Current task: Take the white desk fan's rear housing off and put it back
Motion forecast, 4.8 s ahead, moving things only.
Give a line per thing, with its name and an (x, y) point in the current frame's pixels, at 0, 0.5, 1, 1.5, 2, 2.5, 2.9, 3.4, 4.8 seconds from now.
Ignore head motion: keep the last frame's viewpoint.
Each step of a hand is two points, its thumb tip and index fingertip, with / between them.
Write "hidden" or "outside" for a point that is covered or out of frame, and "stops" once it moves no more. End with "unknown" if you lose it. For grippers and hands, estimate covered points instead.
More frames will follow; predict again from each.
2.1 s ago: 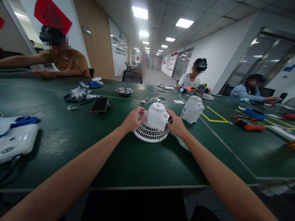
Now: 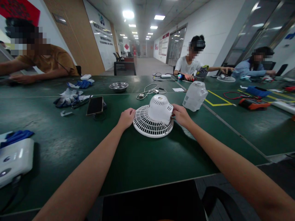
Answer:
white fan grille with motor: (153, 122) (155, 125) (161, 111) (162, 116) (152, 112) (150, 107) (152, 103) (152, 102) (153, 107)
white vented rear housing: (160, 109) (161, 108) (167, 113) (180, 99) (180, 106) (180, 106) (180, 106) (180, 106) hidden
left hand: (135, 110)/(137, 112) (136, 111)/(138, 113) (142, 107)/(142, 105) (145, 110)/(143, 110) (140, 110)/(138, 109) (140, 109)/(137, 109) (142, 106)/(140, 107) stops
right hand: (173, 111)/(166, 106) (163, 122)/(168, 100) (170, 107)/(163, 109) (180, 103)/(185, 99) (186, 105)/(195, 94) (191, 105)/(205, 96) (193, 101)/(204, 98) unknown

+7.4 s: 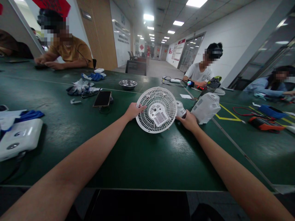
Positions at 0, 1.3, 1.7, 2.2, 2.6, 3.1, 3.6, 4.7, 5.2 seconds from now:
white fan grille with motor: (156, 110) (154, 116) (154, 121) stops
left hand: (146, 106)/(144, 108) (139, 98)/(143, 106) (146, 106)/(144, 110) stops
right hand: (177, 116)/(183, 112) (167, 118)/(170, 106) (165, 121)/(167, 109) (171, 115)/(174, 116) (171, 115)/(177, 122) (175, 114)/(183, 119) (180, 114)/(185, 117) (185, 113)/(192, 114) (191, 108)/(191, 112)

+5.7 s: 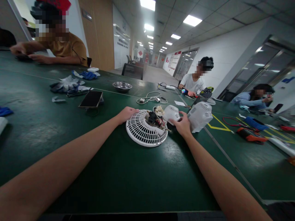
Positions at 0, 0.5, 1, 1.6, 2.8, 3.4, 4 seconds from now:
white vented rear housing: (171, 114) (172, 109) (158, 113) (159, 115) (158, 117) stops
left hand: (141, 110)/(138, 116) (144, 112)/(149, 110) (149, 117)/(153, 113) (151, 123)/(154, 113) (149, 125)/(152, 114) (148, 125)/(152, 114) (149, 126)/(155, 112)
right hand: (171, 118)/(179, 112) (174, 116)/(181, 110) (160, 123)/(171, 109) (161, 124)/(168, 110) (161, 125)/(165, 109) (160, 126)/(165, 109) (158, 128)/(163, 109)

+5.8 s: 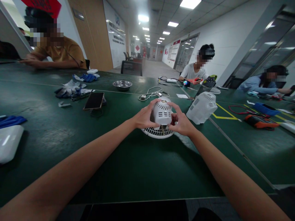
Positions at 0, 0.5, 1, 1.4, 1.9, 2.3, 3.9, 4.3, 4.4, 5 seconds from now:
white fan grille with motor: (157, 126) (157, 126) (157, 126) (157, 126) (157, 126) (157, 126) (159, 112) (160, 109) (161, 109) (159, 111)
white vented rear housing: (162, 114) (163, 111) (167, 108) (167, 108) (166, 108) (166, 108) (172, 101) (169, 112) (171, 113) (183, 108)
left hand: (159, 126)/(160, 100) (157, 120)/(157, 98) (139, 110)/(142, 111) (142, 114)/(144, 111) (142, 114)/(143, 111) (141, 114)/(143, 111) (141, 104)/(142, 106) (146, 105)/(148, 109) (149, 107)/(149, 109) (148, 109)/(146, 110)
right hand: (167, 127)/(167, 103) (162, 123)/(169, 100) (171, 119)/(175, 100) (168, 121)/(174, 102) (167, 121)/(174, 102) (167, 121)/(174, 103) (172, 111)/(177, 101) (174, 110)/(165, 112) (172, 110)/(163, 112) (176, 113)/(186, 102)

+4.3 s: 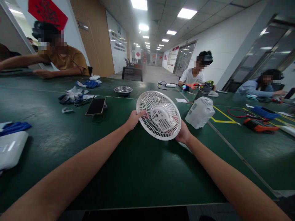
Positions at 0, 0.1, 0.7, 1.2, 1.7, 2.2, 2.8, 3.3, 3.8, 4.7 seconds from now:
white vented rear housing: (168, 117) (170, 118) (182, 113) (180, 118) (180, 118) (180, 118) hidden hidden hidden (178, 115)
stack of white fan housings: (200, 112) (200, 112) (200, 112) (202, 111) (197, 109) (203, 102) (192, 104) (201, 108) (202, 108) (201, 112)
right hand: (173, 115)/(164, 117) (171, 116)/(162, 117) (175, 118)/(184, 107) (186, 114)/(192, 104) (190, 117)/(201, 113) (194, 111)/(207, 108) (187, 111)/(198, 107) (200, 110)/(212, 108) (203, 109)/(216, 104) (173, 121)/(181, 116)

